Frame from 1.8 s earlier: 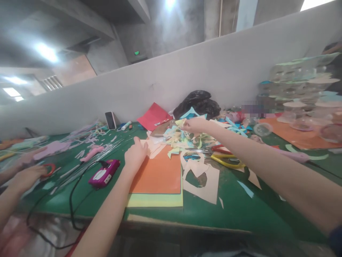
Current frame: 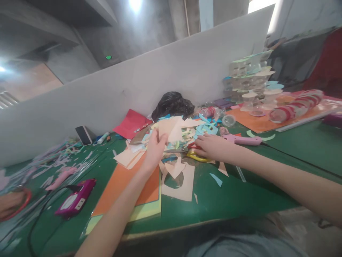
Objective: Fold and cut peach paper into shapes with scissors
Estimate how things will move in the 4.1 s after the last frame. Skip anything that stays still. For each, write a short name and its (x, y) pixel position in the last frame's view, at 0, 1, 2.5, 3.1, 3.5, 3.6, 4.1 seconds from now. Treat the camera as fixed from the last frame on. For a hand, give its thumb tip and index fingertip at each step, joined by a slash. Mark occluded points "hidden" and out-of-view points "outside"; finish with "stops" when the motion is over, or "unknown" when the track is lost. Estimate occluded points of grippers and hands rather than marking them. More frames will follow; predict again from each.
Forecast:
peach paper piece: (168, 130) (178, 134) (182, 140) (185, 140) (186, 139) (187, 140) (187, 142)
left hand: (167, 133)/(165, 132) (177, 140)/(174, 136) (178, 140)/(178, 144) (182, 143)/(180, 145) (184, 145)/(183, 155) (185, 145)/(183, 153) (180, 142)/(178, 144)
right hand: (194, 149)/(198, 147) (201, 133)/(189, 129) (193, 138)/(189, 134) (190, 140)/(193, 138) (190, 138)/(193, 141) (189, 138)/(195, 144) (189, 143)/(197, 146)

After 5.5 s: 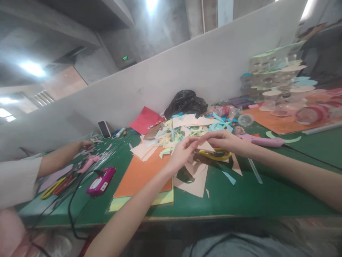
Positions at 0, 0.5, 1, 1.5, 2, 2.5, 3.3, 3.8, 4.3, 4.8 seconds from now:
peach paper piece: (204, 145) (199, 141) (197, 146) (198, 144) (199, 143) (199, 141) (199, 138) (190, 135) (181, 129) (174, 129)
scissors with yellow and red handles: (211, 153) (211, 153) (211, 153) (211, 153) (211, 153) (211, 153) (211, 153) (209, 151) (208, 142) (213, 139)
left hand: (198, 141)/(200, 142) (194, 141)/(195, 138) (196, 141)/(199, 145) (198, 141)/(200, 146) (196, 141)/(197, 141) (200, 143)/(199, 143) (199, 143)/(196, 151) (192, 139)/(190, 144) (183, 133)/(184, 139) (176, 132)/(177, 139)
right hand: (206, 142)/(199, 144) (199, 143)/(209, 150) (197, 150)/(208, 155) (198, 144)/(210, 150) (198, 142)/(215, 147) (199, 140)/(208, 146) (204, 140)/(205, 145) (208, 150)/(212, 148) (211, 140)/(209, 136) (205, 148)/(213, 144)

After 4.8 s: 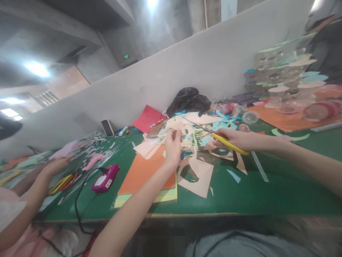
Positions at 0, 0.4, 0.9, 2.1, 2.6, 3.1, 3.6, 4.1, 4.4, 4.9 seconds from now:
left hand: (179, 129)/(179, 137) (183, 130)/(181, 134) (181, 129)/(180, 133) (183, 128)/(184, 135) (187, 131)/(189, 137) (185, 131)/(185, 135) (185, 131)/(186, 132) (186, 130)/(187, 134) stops
right hand: (209, 146)/(216, 142) (209, 147)/(218, 148) (211, 149)/(217, 151) (215, 149)/(214, 152) (206, 150)/(220, 151) (207, 149)/(222, 152) (206, 147)/(222, 151) (209, 152)/(223, 152) (208, 152)/(222, 152) (207, 150)/(220, 153)

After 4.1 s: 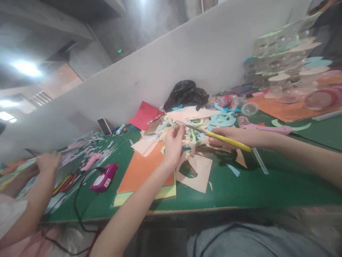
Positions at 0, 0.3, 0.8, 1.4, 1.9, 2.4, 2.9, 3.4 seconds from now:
right hand: (207, 147)/(222, 146) (205, 147)/(220, 146) (205, 145)/(219, 147) (202, 145)/(216, 147) (204, 144)/(216, 145) (204, 145)/(213, 146) (203, 148)/(213, 147) (206, 149)/(217, 149)

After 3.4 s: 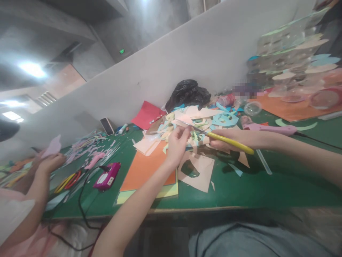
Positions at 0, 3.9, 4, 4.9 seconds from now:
scissors with yellow and red handles: (216, 136) hidden (219, 117) hidden
left hand: (189, 127)/(189, 135) (190, 130)/(186, 121) (194, 133)/(194, 125) (198, 117)/(203, 116)

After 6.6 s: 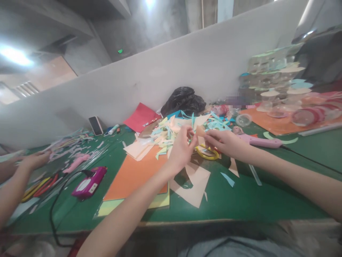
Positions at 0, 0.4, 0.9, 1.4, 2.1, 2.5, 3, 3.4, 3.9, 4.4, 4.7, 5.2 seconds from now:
left hand: (196, 136)/(194, 132) (205, 142)/(205, 135) (204, 141)/(203, 133) (208, 143)/(205, 134) (205, 144)/(206, 133) (206, 145)/(210, 131) (201, 138)/(202, 130) (207, 140)/(203, 130) (198, 133)/(194, 128) (196, 134)/(192, 137) (198, 135)/(195, 137) (197, 137)/(195, 138)
right hand: (204, 138)/(211, 146) (204, 136)/(210, 144) (204, 136)/(207, 141) (205, 138)/(212, 144) (203, 138)/(206, 141) (204, 136)/(209, 141) (203, 137)/(212, 142) (206, 135)/(213, 143) (202, 136)/(218, 139) (243, 111)/(243, 109) (246, 113)/(247, 114) (247, 111)/(250, 111)

